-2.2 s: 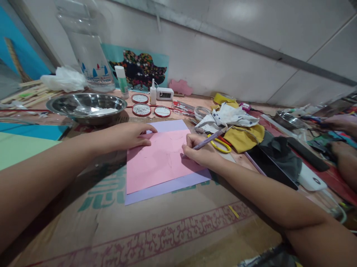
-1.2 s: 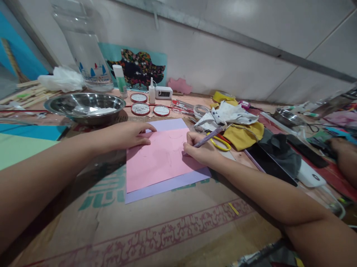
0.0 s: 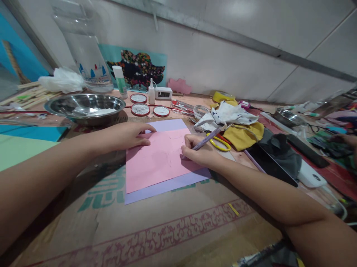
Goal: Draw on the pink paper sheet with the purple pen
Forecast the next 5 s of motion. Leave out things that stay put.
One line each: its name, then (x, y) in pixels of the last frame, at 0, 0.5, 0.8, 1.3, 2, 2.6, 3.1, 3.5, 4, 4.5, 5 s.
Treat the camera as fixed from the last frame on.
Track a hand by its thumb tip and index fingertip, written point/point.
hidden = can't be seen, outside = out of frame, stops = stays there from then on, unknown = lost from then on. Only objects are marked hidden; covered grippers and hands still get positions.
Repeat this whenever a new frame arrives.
purple pen: (203, 143) (202, 143) (201, 143) (203, 142) (211, 134) (215, 127) (213, 128) (212, 129) (211, 127) (210, 130) (208, 129)
left hand: (151, 142)/(155, 133) (151, 142)/(155, 133) (150, 141)/(155, 132) (151, 142)/(156, 133) (150, 142)/(155, 133) (154, 134)/(153, 136) (155, 135)/(156, 133) (152, 139)/(157, 132) (147, 141)/(155, 131) stops
right hand: (182, 148)/(191, 150) (184, 151)/(191, 151) (184, 151)/(192, 152) (185, 148)/(193, 150) (190, 133)/(200, 137) (195, 120)/(199, 130) (195, 120)/(196, 130) (195, 121)/(196, 132) (192, 119)/(194, 132) (191, 122)/(192, 133) (188, 122)/(190, 133)

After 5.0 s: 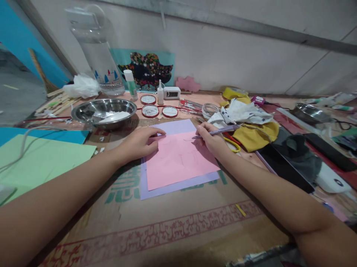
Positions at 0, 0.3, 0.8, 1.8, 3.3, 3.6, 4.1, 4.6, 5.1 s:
purple pen: (216, 132) (216, 133) (221, 133) (194, 147) (193, 148) (193, 150) (207, 137) (192, 146) (190, 147)
right hand: (196, 125)/(198, 135) (196, 125)/(198, 134) (197, 127)/(200, 133) (171, 147)/(179, 150) (173, 152)/(181, 153) (172, 154)/(180, 155) (179, 132)/(186, 139) (169, 146)/(178, 149) (169, 147)/(177, 150)

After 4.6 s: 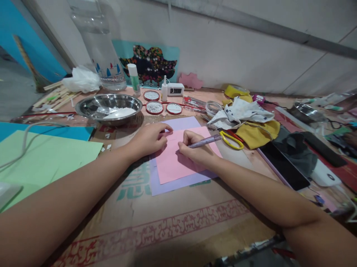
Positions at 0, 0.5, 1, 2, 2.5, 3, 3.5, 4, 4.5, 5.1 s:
purple pen: (200, 144) (199, 145) (200, 144) (201, 147) (214, 138) (237, 115) (219, 128) (222, 125) (221, 160) (218, 158)
small eraser: hidden hidden hidden hidden hidden hidden hidden (213, 123) (201, 155) (199, 153)
left hand: (165, 139)/(172, 132) (164, 138)/(172, 132) (164, 138)/(172, 132) (164, 139)/(172, 133) (164, 139)/(171, 133) (165, 137)/(170, 133) (164, 138)/(169, 134) (164, 133)/(168, 129) (204, 185)/(202, 173) (204, 182)/(202, 173)
right hand: (178, 144)/(186, 146) (178, 145)/(186, 147) (179, 146)/(187, 148) (179, 152)/(188, 152) (189, 134)/(198, 140) (215, 104)/(212, 112) (211, 126)/(211, 126) (212, 123)/(211, 120) (206, 156)/(202, 153) (202, 154)/(200, 154)

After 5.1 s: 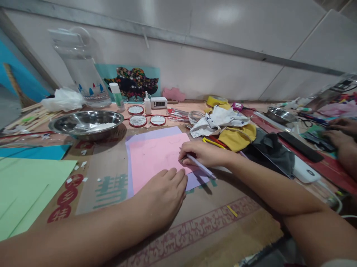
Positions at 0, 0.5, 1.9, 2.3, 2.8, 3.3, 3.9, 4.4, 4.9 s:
purple pen: (199, 165) (197, 162) (200, 162) (201, 152) (197, 158) (199, 155) (203, 158) (202, 163) (202, 159)
right hand: (183, 162)/(181, 162) (183, 159)/(181, 158) (183, 159)/(182, 158) (181, 150)/(182, 148) (180, 152)/(180, 152) (180, 151)/(181, 150) (181, 158)/(182, 157) stops

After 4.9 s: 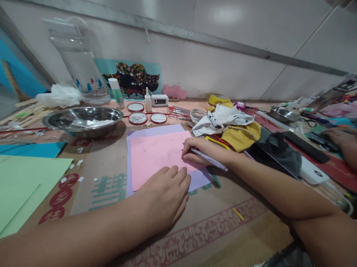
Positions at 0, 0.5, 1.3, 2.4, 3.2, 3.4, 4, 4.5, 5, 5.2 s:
purple pen: (206, 158) (206, 159) (206, 140) (204, 145) (200, 145) (200, 145) (200, 145) (201, 144) (198, 153) (191, 142)
pink paper sheet: (163, 157) (163, 157) (167, 157) (163, 164) stops
left hand: (190, 193)/(187, 184) (188, 191)/(188, 183) (165, 150)/(160, 136) (161, 154)/(158, 140) (161, 154)/(157, 143) (161, 154)/(157, 143) (161, 154)/(157, 143) (161, 154)/(158, 143) (171, 163)/(168, 158) (167, 157)/(165, 160)
right hand: (186, 158)/(185, 157) (186, 158)/(185, 158) (194, 136)/(195, 135) (179, 144)/(185, 146) (176, 149)/(186, 150) (177, 148)/(186, 150) (176, 148)/(186, 149) (176, 146)/(184, 149) (169, 157)/(176, 155) (162, 151)/(170, 152)

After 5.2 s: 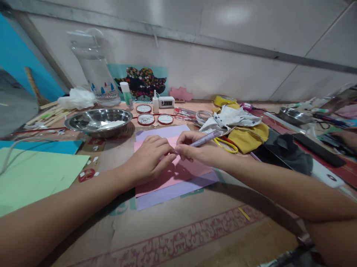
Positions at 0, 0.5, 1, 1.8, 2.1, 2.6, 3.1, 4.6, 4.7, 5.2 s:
purple pen: (198, 142) (180, 131) (185, 127) (187, 138) (187, 138) (186, 138) (186, 138) (183, 134) (187, 129) (192, 133)
left hand: (175, 156)/(173, 159) (171, 146)/(165, 158) (170, 148)/(172, 154) (177, 164)/(175, 164) (177, 164)/(175, 164) (177, 164)/(175, 164) (176, 164)/(174, 164) (172, 159)/(171, 160) (171, 158)/(170, 157) (163, 151)/(163, 144)
right hand: (171, 149)/(178, 151) (190, 95)/(179, 119) (199, 93)/(186, 110) (190, 108)/(192, 115) (190, 106)/(191, 115) (189, 107)/(190, 115) (189, 105)/(190, 116) (168, 120)/(171, 136) (175, 113)/(172, 131) (195, 131)/(187, 134)

